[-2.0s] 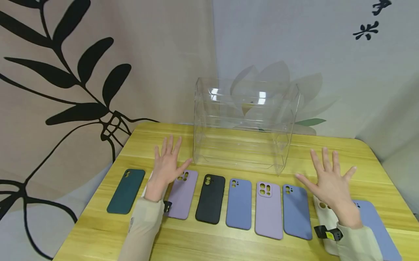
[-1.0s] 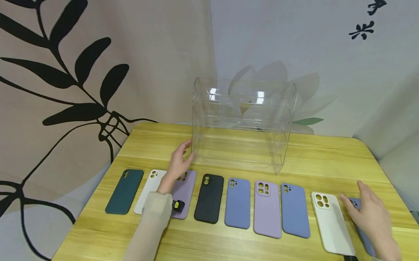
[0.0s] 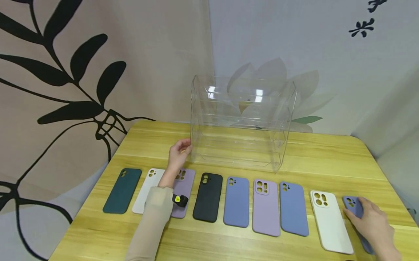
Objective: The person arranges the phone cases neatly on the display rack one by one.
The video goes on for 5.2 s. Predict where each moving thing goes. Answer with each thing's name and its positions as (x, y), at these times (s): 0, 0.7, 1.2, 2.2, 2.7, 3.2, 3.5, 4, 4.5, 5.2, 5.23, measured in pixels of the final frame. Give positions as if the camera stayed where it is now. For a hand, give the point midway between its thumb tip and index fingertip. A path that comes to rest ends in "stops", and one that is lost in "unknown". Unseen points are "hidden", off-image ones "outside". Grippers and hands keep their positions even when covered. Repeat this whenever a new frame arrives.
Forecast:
periwinkle blue phone case: (363, 225) (363, 224) (362, 223) (349, 201) (333, 186) (317, 173) (307, 164) (284, 148) (257, 133) (224, 113) (222, 113)
right hand: (349, 202) (351, 204) (352, 202) (339, 181) (324, 167) (308, 154) (298, 146) (274, 132) (247, 118) (216, 97) (215, 96)

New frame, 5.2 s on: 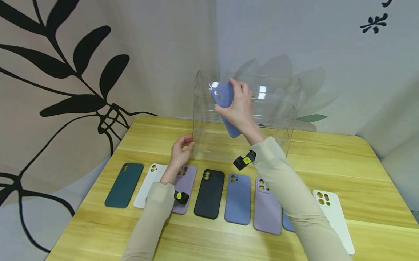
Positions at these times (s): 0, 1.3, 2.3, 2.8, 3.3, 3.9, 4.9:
periwinkle blue phone case: (227, 109) (217, 89) (217, 95) stops
right hand: (219, 92) (211, 72) (211, 77) (211, 77) (209, 79) (216, 88) (237, 124)

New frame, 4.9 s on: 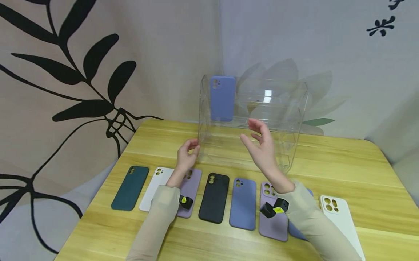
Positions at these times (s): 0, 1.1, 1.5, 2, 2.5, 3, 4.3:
right hand: (241, 128) (289, 170) (306, 181) (322, 195) (332, 208) (330, 210) (332, 213)

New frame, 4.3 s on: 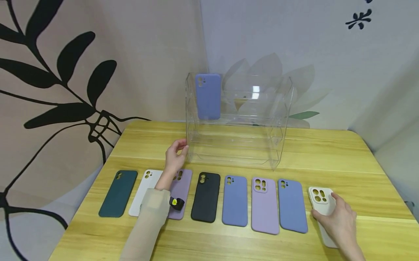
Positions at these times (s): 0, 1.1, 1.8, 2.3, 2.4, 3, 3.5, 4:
cream white phone case: (327, 216) (321, 190) (309, 168) (291, 153) (287, 151) (265, 134) (254, 113) (246, 94)
right hand: (319, 204) (314, 178) (300, 159) (283, 145) (280, 142) (257, 126) (246, 105) (240, 85)

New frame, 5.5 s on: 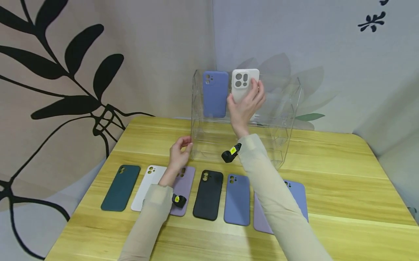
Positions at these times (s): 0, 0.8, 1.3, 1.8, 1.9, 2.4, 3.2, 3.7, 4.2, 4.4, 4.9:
right hand: (239, 86) (243, 87) (250, 89) (262, 99) (266, 104) (273, 126) (285, 163) (287, 179) (288, 186) stops

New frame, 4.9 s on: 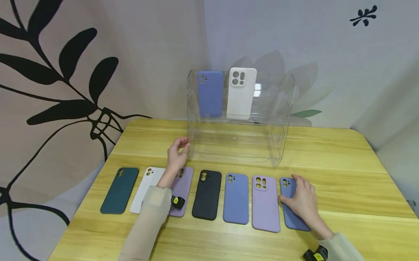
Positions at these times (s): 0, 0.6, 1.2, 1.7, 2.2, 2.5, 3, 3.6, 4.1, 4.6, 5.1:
periwinkle blue phone case: (295, 204) (297, 204) (301, 192) (301, 183) (299, 171) (295, 162) (287, 151) (276, 135) (267, 115) (269, 90) (272, 80)
right hand: (284, 185) (285, 187) (290, 175) (291, 166) (290, 154) (287, 146) (279, 135) (271, 119) (263, 99) (268, 72) (271, 63)

